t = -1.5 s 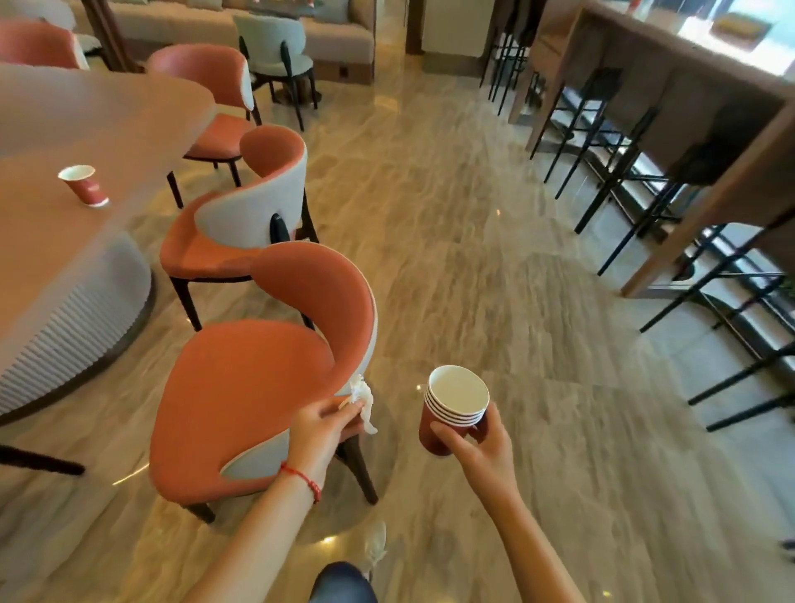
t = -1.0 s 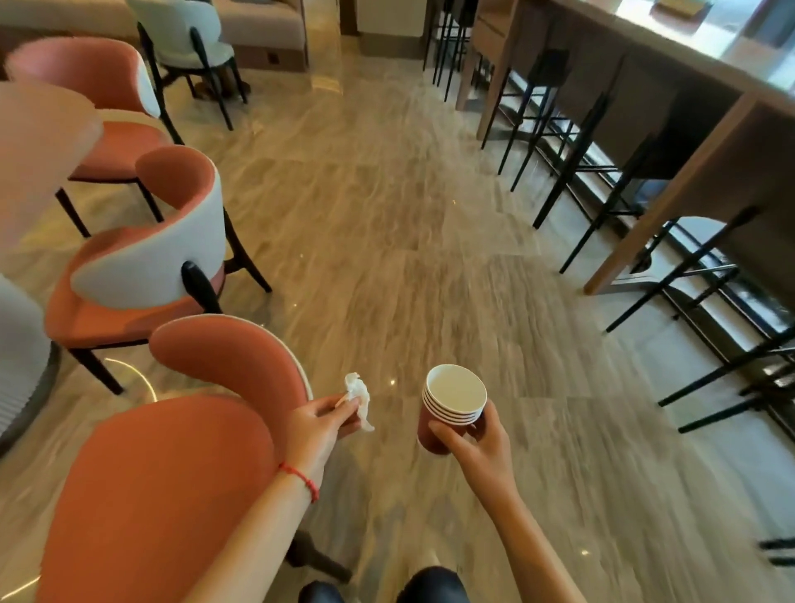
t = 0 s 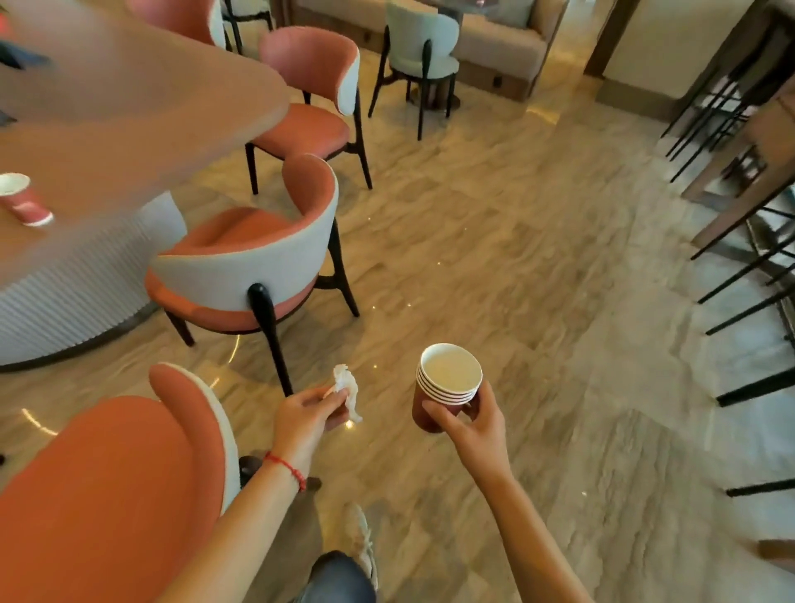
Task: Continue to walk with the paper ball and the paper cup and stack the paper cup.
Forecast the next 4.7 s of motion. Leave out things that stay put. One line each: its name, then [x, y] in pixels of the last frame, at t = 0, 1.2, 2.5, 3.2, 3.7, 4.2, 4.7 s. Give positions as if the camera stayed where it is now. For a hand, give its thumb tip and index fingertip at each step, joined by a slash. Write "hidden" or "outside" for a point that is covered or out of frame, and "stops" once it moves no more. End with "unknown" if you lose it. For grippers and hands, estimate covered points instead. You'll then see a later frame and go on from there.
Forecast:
crumpled white paper ball: [347, 389] [157, 226] outside [1, 232] [6, 211] [96, 159] [262, 134]
stack of red paper cups: [446, 385] [210, 171] outside [1, 180] [34, 167] [131, 126] [304, 113]
red paper cup: [22, 200] [22, 200] [22, 200] [38, 197] [49, 195] [138, 154] hidden
left hand: [344, 389]/[346, 387] [160, 228]/[158, 226] outside [4, 235]/outside [9, 213]/[7, 210] [98, 162]/[96, 158] [262, 136]/[262, 133]
right hand: [426, 408]/[450, 372] [212, 191]/[206, 162] outside [7, 204]/outside [37, 189]/[31, 162] [125, 146]/[129, 122] [290, 128]/[304, 110]

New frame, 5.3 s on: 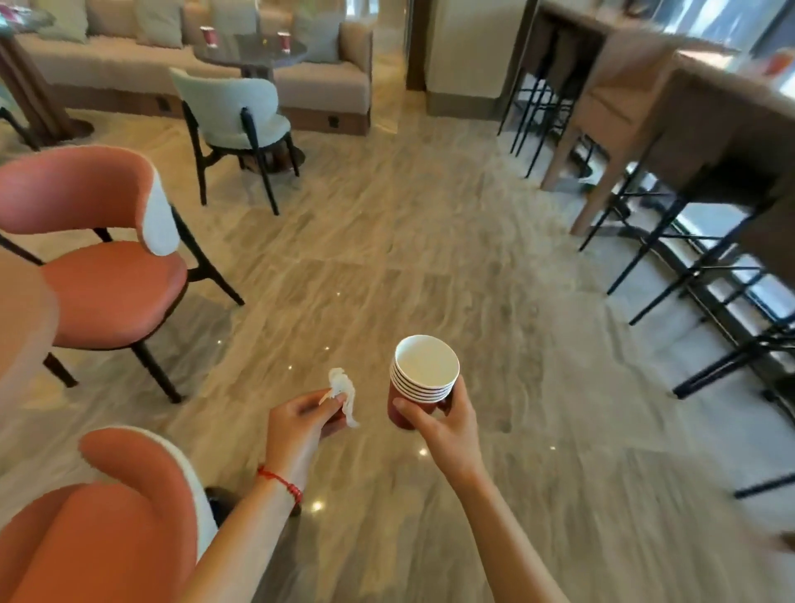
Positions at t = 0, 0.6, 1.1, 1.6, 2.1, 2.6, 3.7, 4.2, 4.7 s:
crumpled white paper ball: [342, 392] [469, 347] [519, 294] [590, 231] [610, 187] [640, 148] [711, 84] [744, 63] [747, 62]
stack of red paper cups: [422, 377] [534, 355] [583, 310] [648, 239] [660, 194] [688, 150] [750, 82] [794, 52] outside
left hand: [343, 397]/[345, 393] [469, 350]/[469, 348] [518, 296]/[520, 295] [589, 233]/[590, 233] [610, 188]/[610, 188] [641, 147]/[638, 149] [710, 85]/[712, 82] [745, 63]/[745, 63] [748, 60]/[747, 63]
right hand: [398, 408]/[420, 370] [502, 371]/[533, 348] [554, 315]/[583, 305] [618, 249]/[646, 235] [638, 202]/[662, 189] [668, 158]/[691, 146] [737, 82]/[757, 81] [777, 57]/outside [788, 44]/outside

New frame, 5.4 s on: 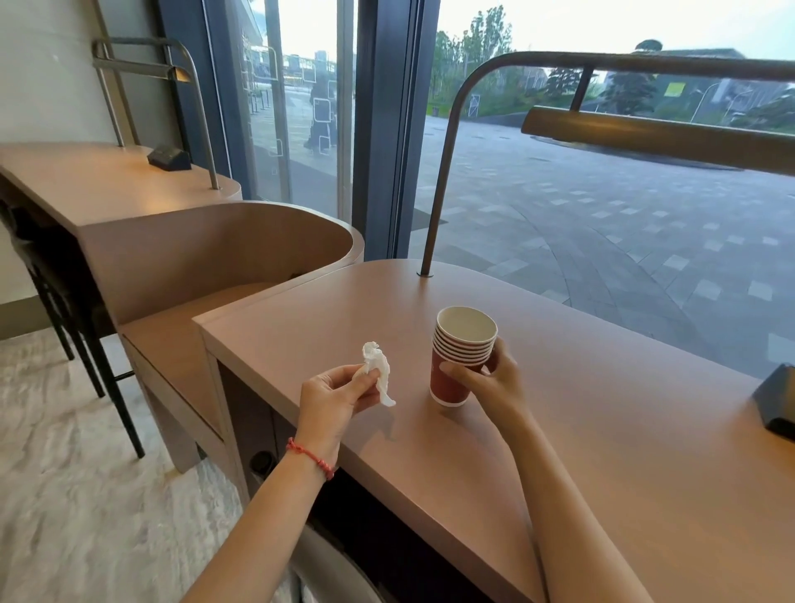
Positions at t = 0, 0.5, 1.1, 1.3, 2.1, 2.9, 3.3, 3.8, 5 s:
crumpled white paper ball: [376, 368] [335, 376] outside outside hidden hidden hidden hidden hidden
stack of red paper cups: [462, 346] [438, 330] [116, 425] outside hidden hidden hidden hidden hidden
red paper cup: [450, 384] [423, 378] hidden hidden hidden hidden hidden hidden hidden
left hand: [378, 369]/[377, 369] [334, 377]/[334, 373] outside outside unknown
right hand: [441, 368]/[465, 338] [415, 359]/[438, 321] [76, 480]/[121, 395] outside unknown

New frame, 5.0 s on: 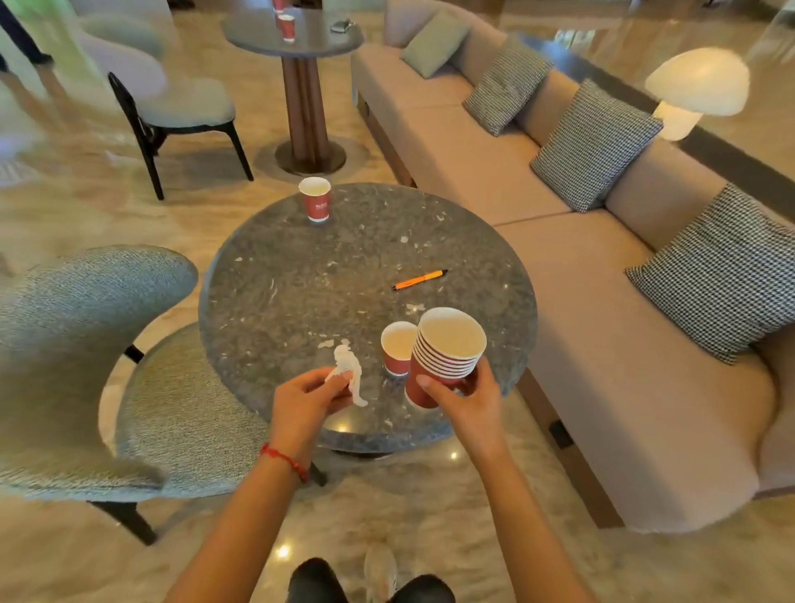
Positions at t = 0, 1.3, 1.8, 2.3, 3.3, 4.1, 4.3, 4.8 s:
crumpled white paper ball: [348, 369] [323, 354] [273, 386] outside outside outside outside outside
stack of red paper cups: [446, 352] [404, 340] [356, 347] [88, 476] outside outside outside outside
red paper cup: [399, 349] hidden [346, 385] [99, 530] hidden hidden hidden hidden
left hand: [347, 372]/[352, 369] [324, 357]/[325, 352] [273, 389]/[277, 385] outside outside outside outside outside
right hand: [417, 382]/[448, 347] [380, 361]/[411, 330] [340, 383]/[357, 338] [79, 538]/[88, 456] outside outside outside outside

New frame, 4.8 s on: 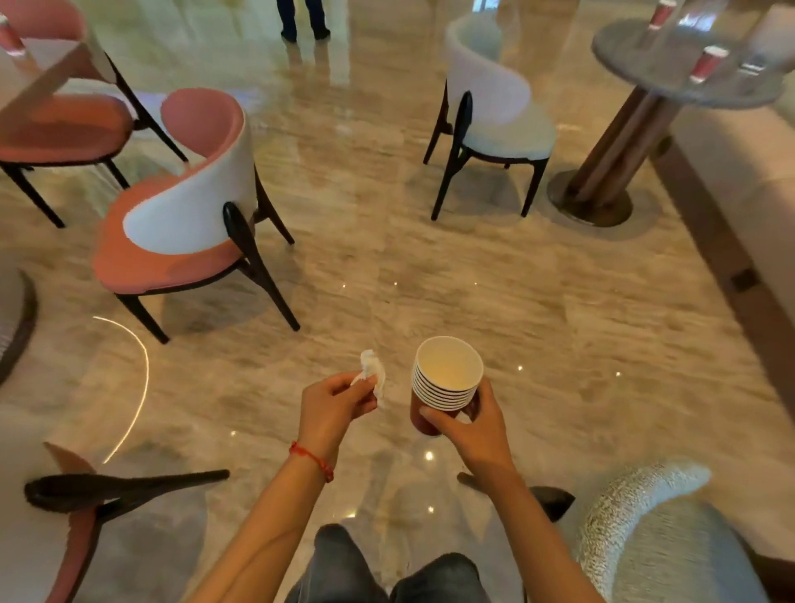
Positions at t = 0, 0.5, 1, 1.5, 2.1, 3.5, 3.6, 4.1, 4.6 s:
crumpled white paper ball: [371, 373] [421, 233] [532, 215] [715, 249] outside outside outside outside outside
stack of red paper cups: [446, 378] [479, 249] [584, 248] [773, 297] outside outside outside outside outside
left hand: [373, 376]/[377, 374] [422, 237]/[425, 235] [531, 220]/[533, 215] [712, 252]/[715, 252] outside outside outside outside outside
right hand: [418, 411]/[453, 368] [451, 270]/[486, 243] [545, 256]/[587, 247] [722, 294]/[782, 295] outside outside outside outside outside

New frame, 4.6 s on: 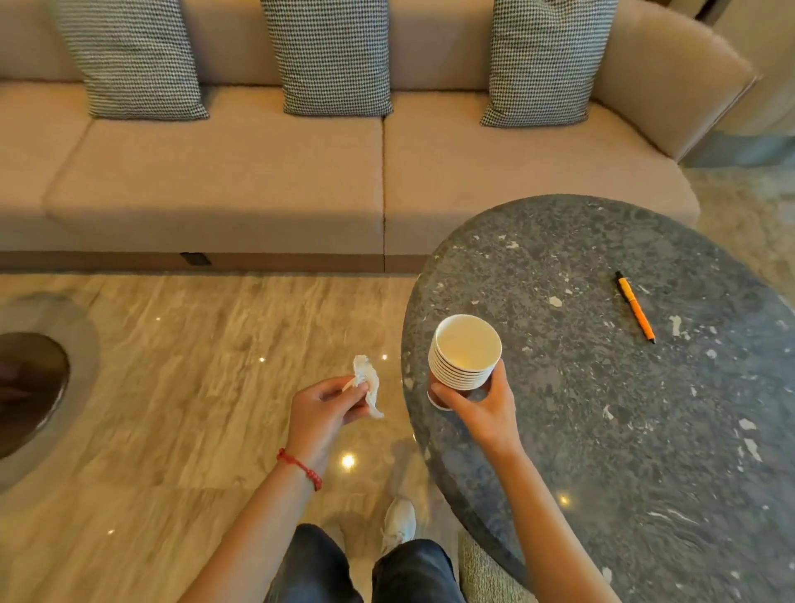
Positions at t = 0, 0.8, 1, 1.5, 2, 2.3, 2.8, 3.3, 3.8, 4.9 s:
crumpled white paper ball: [365, 380] [22, 368] outside outside outside outside outside outside outside outside
stack of red paper cups: [463, 356] [116, 303] outside outside outside outside outside outside outside outside
red paper cup: [442, 397] [108, 348] hidden hidden hidden hidden hidden hidden hidden hidden
left hand: [365, 384]/[368, 381] [22, 371]/[25, 369] outside outside outside outside outside outside outside outside
right hand: [434, 389]/[467, 350] [100, 352]/[120, 299] outside outside outside outside outside outside outside outside

